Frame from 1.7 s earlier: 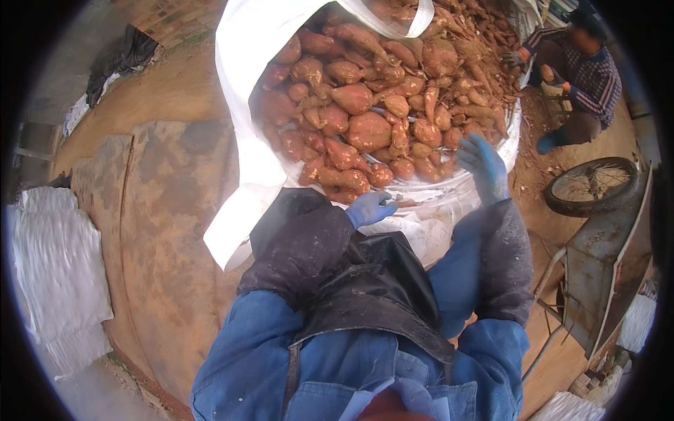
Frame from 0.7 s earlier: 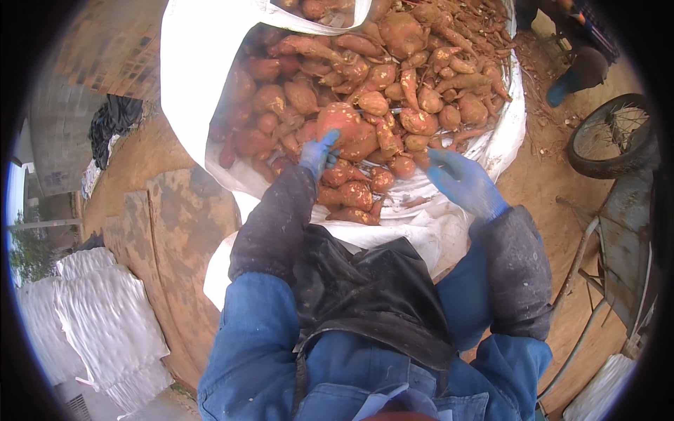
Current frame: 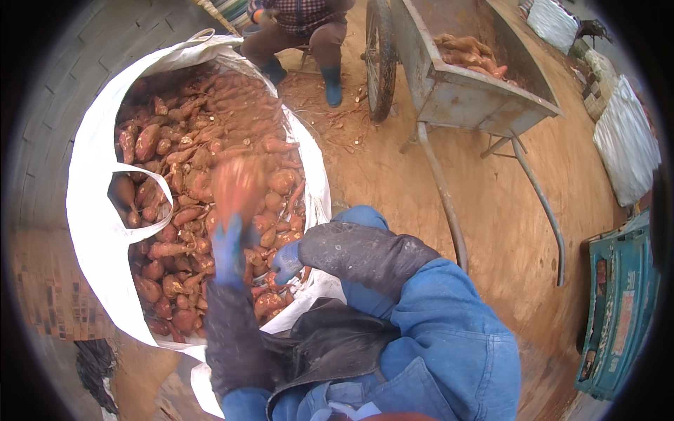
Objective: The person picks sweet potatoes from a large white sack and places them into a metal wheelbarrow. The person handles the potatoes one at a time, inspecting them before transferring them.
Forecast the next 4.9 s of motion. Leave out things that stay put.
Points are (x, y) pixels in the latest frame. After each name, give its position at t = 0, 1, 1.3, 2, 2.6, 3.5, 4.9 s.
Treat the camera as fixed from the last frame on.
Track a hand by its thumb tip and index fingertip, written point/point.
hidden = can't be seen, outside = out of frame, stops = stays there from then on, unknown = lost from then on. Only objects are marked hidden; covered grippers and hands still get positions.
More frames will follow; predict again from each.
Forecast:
long knobbly sweet potato: (264, 308) (264, 308) (262, 307) (254, 257) (256, 248) (305, 131) hidden
tapered reddish sweet potato: (244, 299) (244, 299) (244, 299) (244, 299) (245, 300) (258, 282) hidden
left hand: (238, 216)/(244, 208) (303, 309)/(298, 308) (264, 303)/(259, 310) (256, 244)/(262, 243) (270, 288)/(267, 285) (233, 289)/(232, 285) (315, 321)/(311, 323)
right hand: (279, 282)/(284, 275) (271, 274)/(266, 261) (271, 272)/(264, 261) (269, 266)/(259, 247) (270, 258)/(268, 233) (324, 107)/(307, 116) (266, 230)/(270, 229)

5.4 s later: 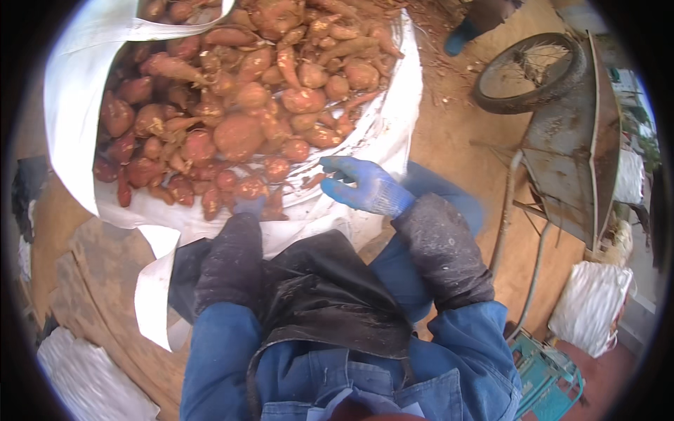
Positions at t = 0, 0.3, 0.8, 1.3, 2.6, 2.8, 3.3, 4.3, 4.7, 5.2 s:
oblong reddish sweet potato: (250, 188) (250, 188) (252, 194) (297, 135) (336, 132) (418, 101) hidden hidden hidden hidden
fat sweet potato with yellow scrapes: hidden hidden hidden hidden (253, 191) (248, 170) (284, 167) hidden hidden hidden
left hand: (269, 199)/(255, 199) (281, 219)/(266, 215) (284, 221)/(268, 212) (294, 155)/(293, 146) (255, 182)/(233, 172) (243, 165)/(230, 157) (247, 166)/(275, 151) (297, 229)/(287, 220) (288, 195)/(273, 188) (213, 139)/(232, 135)
right hand: (328, 187)/(327, 162) (317, 189)/(315, 164) (311, 177)/(310, 155) (305, 155)/(320, 124) (332, 146)/(337, 120) (438, 111)/(420, 93) (366, 205)/(356, 156) (521, 123)/(483, 100) (347, 152)/(332, 144) (341, 179)/(332, 163)

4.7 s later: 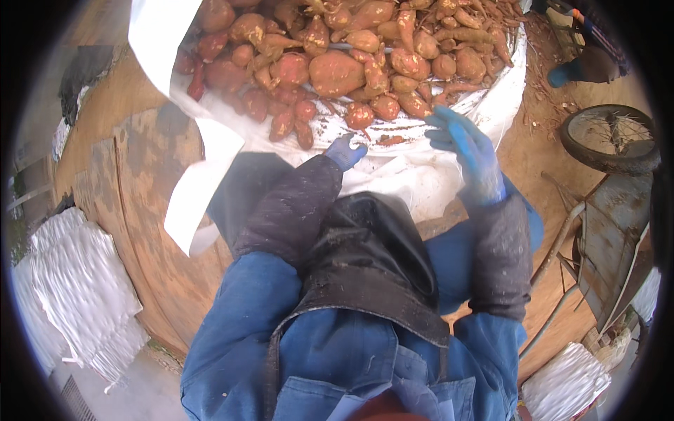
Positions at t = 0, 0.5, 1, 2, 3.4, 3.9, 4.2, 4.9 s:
red sweet potato with pointed tail: (292, 69) (292, 69) (292, 69) (292, 69) hidden hidden hidden (574, 14)
left hand: (364, 146)/(350, 135) (306, 68)/(324, 71) (317, 99)/(318, 105) (336, 146)/(329, 145) (316, 105)/(315, 94) (285, 107)/(284, 99) (273, 112)/(278, 98) (597, 52)/(577, 46)
right hand: (456, 124)/(439, 112) (439, 146)/(432, 129) (417, 143)/(414, 123) (418, 155)/(416, 131) (404, 157)/(407, 133) (406, 148)/(407, 133) (408, 146)/(408, 128) (395, 147)/(393, 130)

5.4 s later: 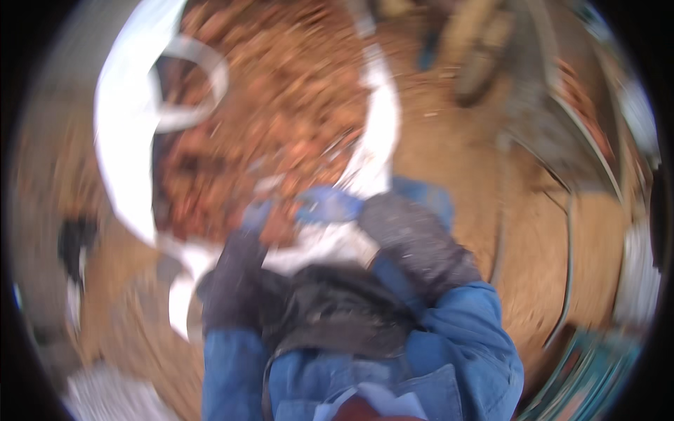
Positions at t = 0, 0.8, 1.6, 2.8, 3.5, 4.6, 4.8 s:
large round sweet potato: (279, 224) (286, 227) (288, 234) (447, 157) hidden hidden hidden
left hand: (271, 205)/(268, 204) (271, 208)/(272, 215) (294, 234)/(287, 235) (424, 237)/(448, 212) (303, 246)/(296, 241) (308, 208)/(295, 209) (302, 201)/(312, 201)
right hand: (300, 216)/(299, 200) (305, 223)/(304, 205) (304, 206)/(309, 195) (486, 181)/(451, 135) (403, 115)/(383, 116) (323, 191)/(320, 180) (327, 187)/(327, 175)

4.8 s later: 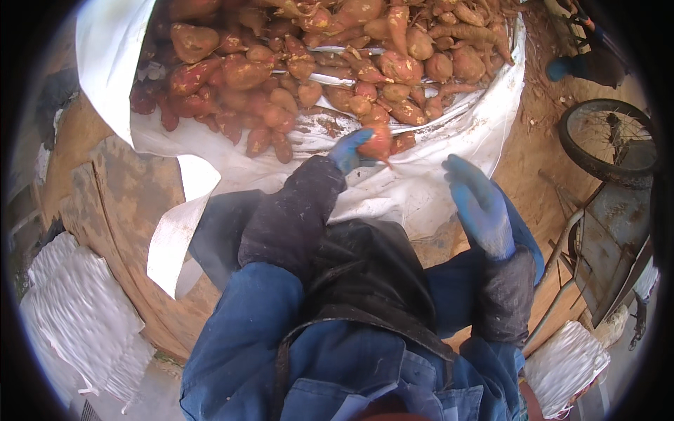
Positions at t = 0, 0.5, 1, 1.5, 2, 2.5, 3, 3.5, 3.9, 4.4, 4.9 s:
round scuffed sweet potato: (375, 141) (498, 182) (493, 191) (485, 186) (479, 178) hidden hidden hidden hidden hidden hidden
small round reddish sweet potato: (376, 116) (373, 116) (371, 115) (374, 128) (351, 129) (356, 132) (459, 207) hidden hidden hidden hidden
elongated scraped sweet potato: (401, 142) (401, 142) (401, 142) (401, 142) (401, 142) (401, 142) (401, 142) (401, 142) (401, 142) (395, 141) (397, 164)
left hand: (373, 133)/(379, 132) (411, 119)/(399, 96) (382, 126)/(358, 108) (375, 137)/(367, 115) (364, 142)/(357, 128) (363, 145)/(354, 119) (425, 235)/(442, 182) (367, 208)/(359, 183) (370, 221)/(362, 204) (400, 157)/(391, 142) (396, 166)/(383, 158)
right hand: (459, 184)/(457, 157) (522, 175)/(504, 155) (513, 189)/(499, 169) (503, 185)/(493, 163) (483, 170)/(472, 148) (635, 250)/(638, 219) (477, 237)/(460, 198) (593, 226)/(582, 185) (490, 159)/(468, 137) (481, 178)/(465, 161) (461, 179)/(450, 164)

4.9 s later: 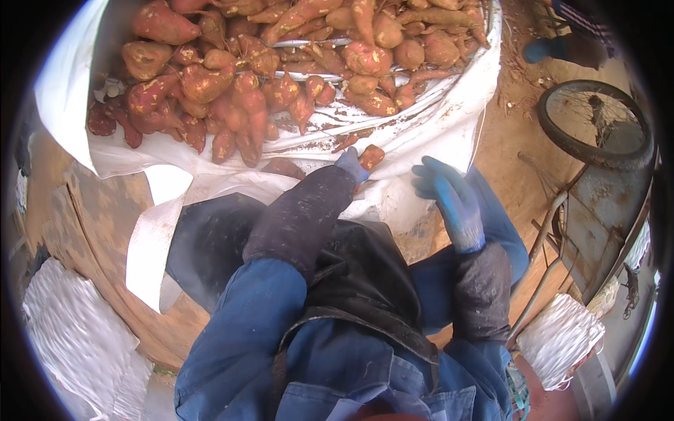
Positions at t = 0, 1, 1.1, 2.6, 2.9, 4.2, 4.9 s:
elongated scraped sweet potato: (370, 158) (248, 130) (249, 132) (344, 153) (321, 149) hidden hidden
oval brown scraped sweet potato: (371, 101) (356, 102) (352, 111) (363, 140) (342, 145) hidden hidden
left hand: (369, 160)/(355, 152) (268, 149)/(263, 132) (267, 149)/(263, 131) (331, 138)/(344, 140) (319, 127)/(334, 131) (299, 185)/(287, 170) (111, 159)/(100, 155)
right hand: (438, 177)/(426, 160) (354, 110)/(361, 93) (357, 124)/(362, 103) (354, 129)/(359, 131) (340, 138)/(346, 133) (401, 193)/(391, 174) (423, 175)/(411, 149)

